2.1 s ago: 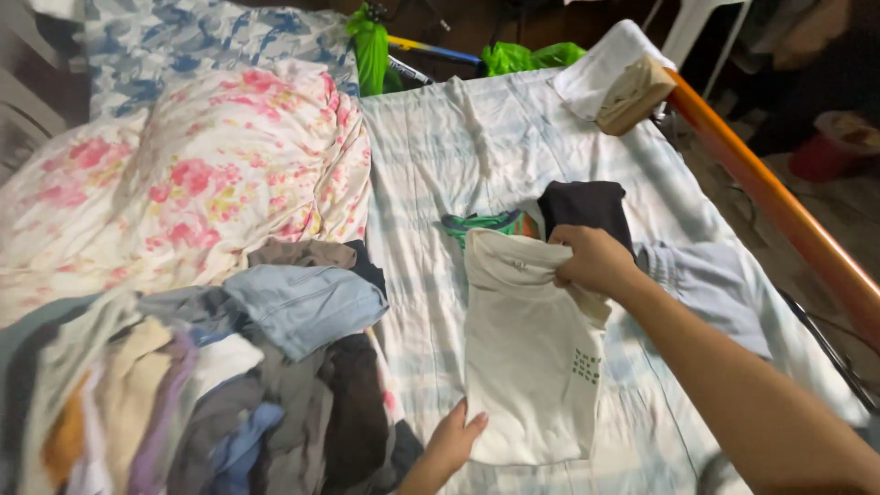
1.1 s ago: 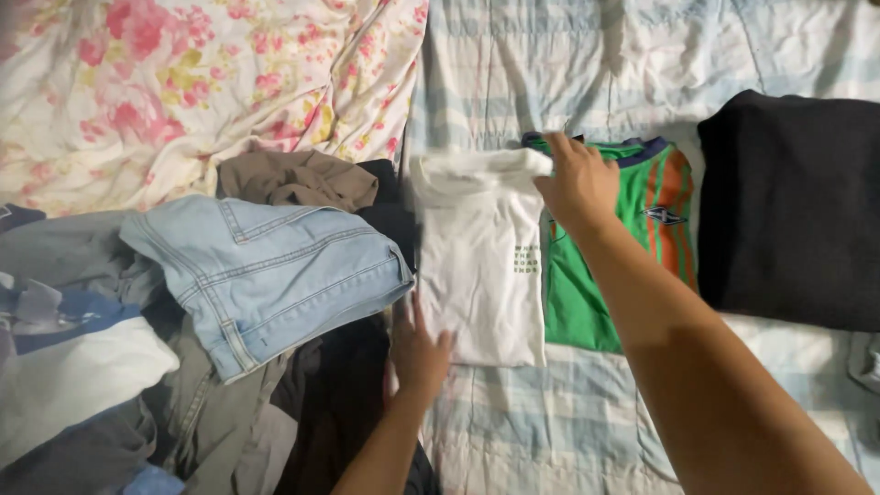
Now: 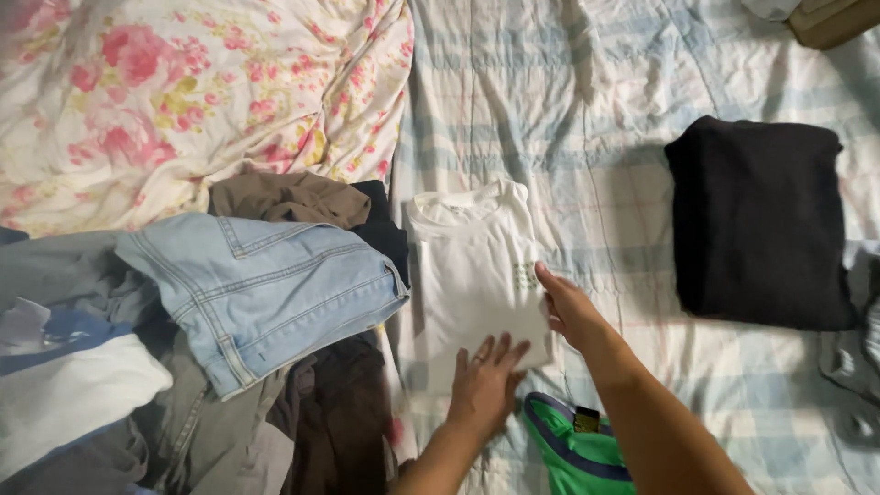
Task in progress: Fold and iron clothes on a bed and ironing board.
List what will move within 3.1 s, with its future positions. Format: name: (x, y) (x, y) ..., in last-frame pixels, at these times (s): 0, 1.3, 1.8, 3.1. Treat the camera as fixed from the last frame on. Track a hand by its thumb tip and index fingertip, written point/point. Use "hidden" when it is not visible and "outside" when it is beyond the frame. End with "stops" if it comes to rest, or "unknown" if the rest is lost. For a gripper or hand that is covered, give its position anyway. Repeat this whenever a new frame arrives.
white folded t-shirt: (477, 282) (591, 270) (561, 277) (561, 277)
green shirt with orange stripes: (580, 454) (580, 454) outside hidden
left hand: (519, 371)/(524, 341) (545, 356)/(508, 305) (581, 473)/(550, 433) unknown
right hand: (544, 268)/(534, 281) (631, 324)/(659, 292) (662, 446)/(683, 434) unknown

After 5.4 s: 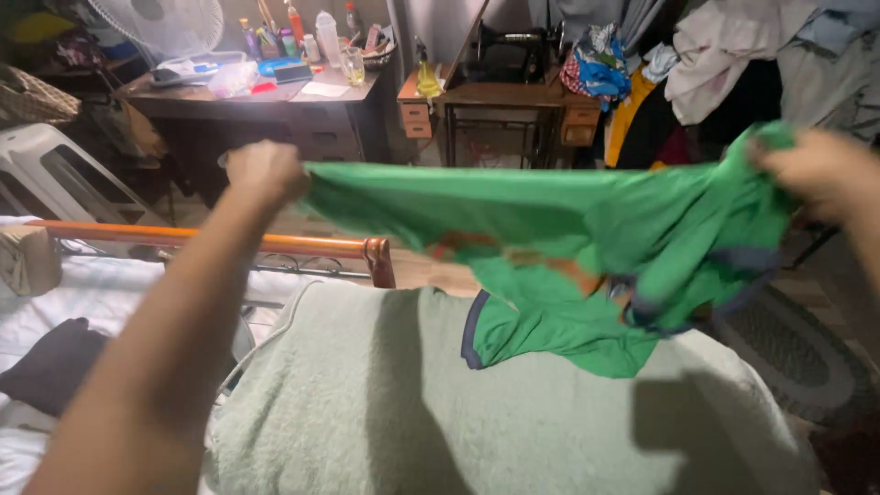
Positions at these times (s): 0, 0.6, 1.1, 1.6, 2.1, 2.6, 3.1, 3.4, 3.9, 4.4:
green shirt with orange stripes: (577, 241) (537, 108) (522, 328) (520, 373) (514, 382) (525, 381) (526, 389) (526, 392) (534, 396) (538, 402)
left hand: (303, 183)/(294, 180) (370, 36)/(404, 27) (275, 357)/(283, 348) (274, 417)/(291, 404) (346, 299)/(325, 288) (356, 276)/(340, 272) (484, 347)/(474, 313) (386, 340)/(369, 313) (408, 410)/(401, 367) (288, 430)/(306, 405)
right hand: (758, 158)/(755, 175) (722, 81)/(678, 97) (848, 420)/(823, 415) (800, 487)/(791, 475) (716, 351)/(725, 345) (699, 330)/(727, 316) (586, 362)/(597, 334) (687, 383)/(719, 357) (686, 430)/(673, 394) outside/(762, 491)

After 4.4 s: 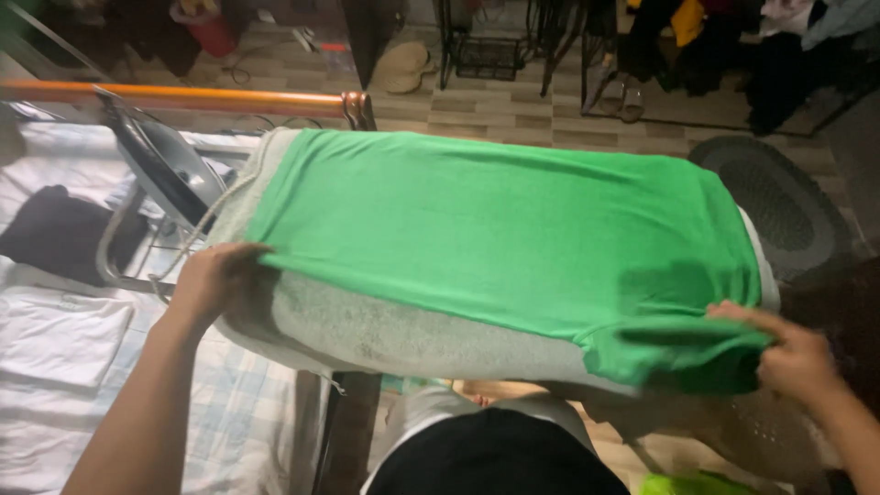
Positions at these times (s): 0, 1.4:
green shirt with orange stripes: (502, 241) (491, 261)
left hand: (252, 270)/(268, 248) (194, 272)/(202, 262)
right hand: (768, 369)/(710, 316) (794, 334)/(767, 327)

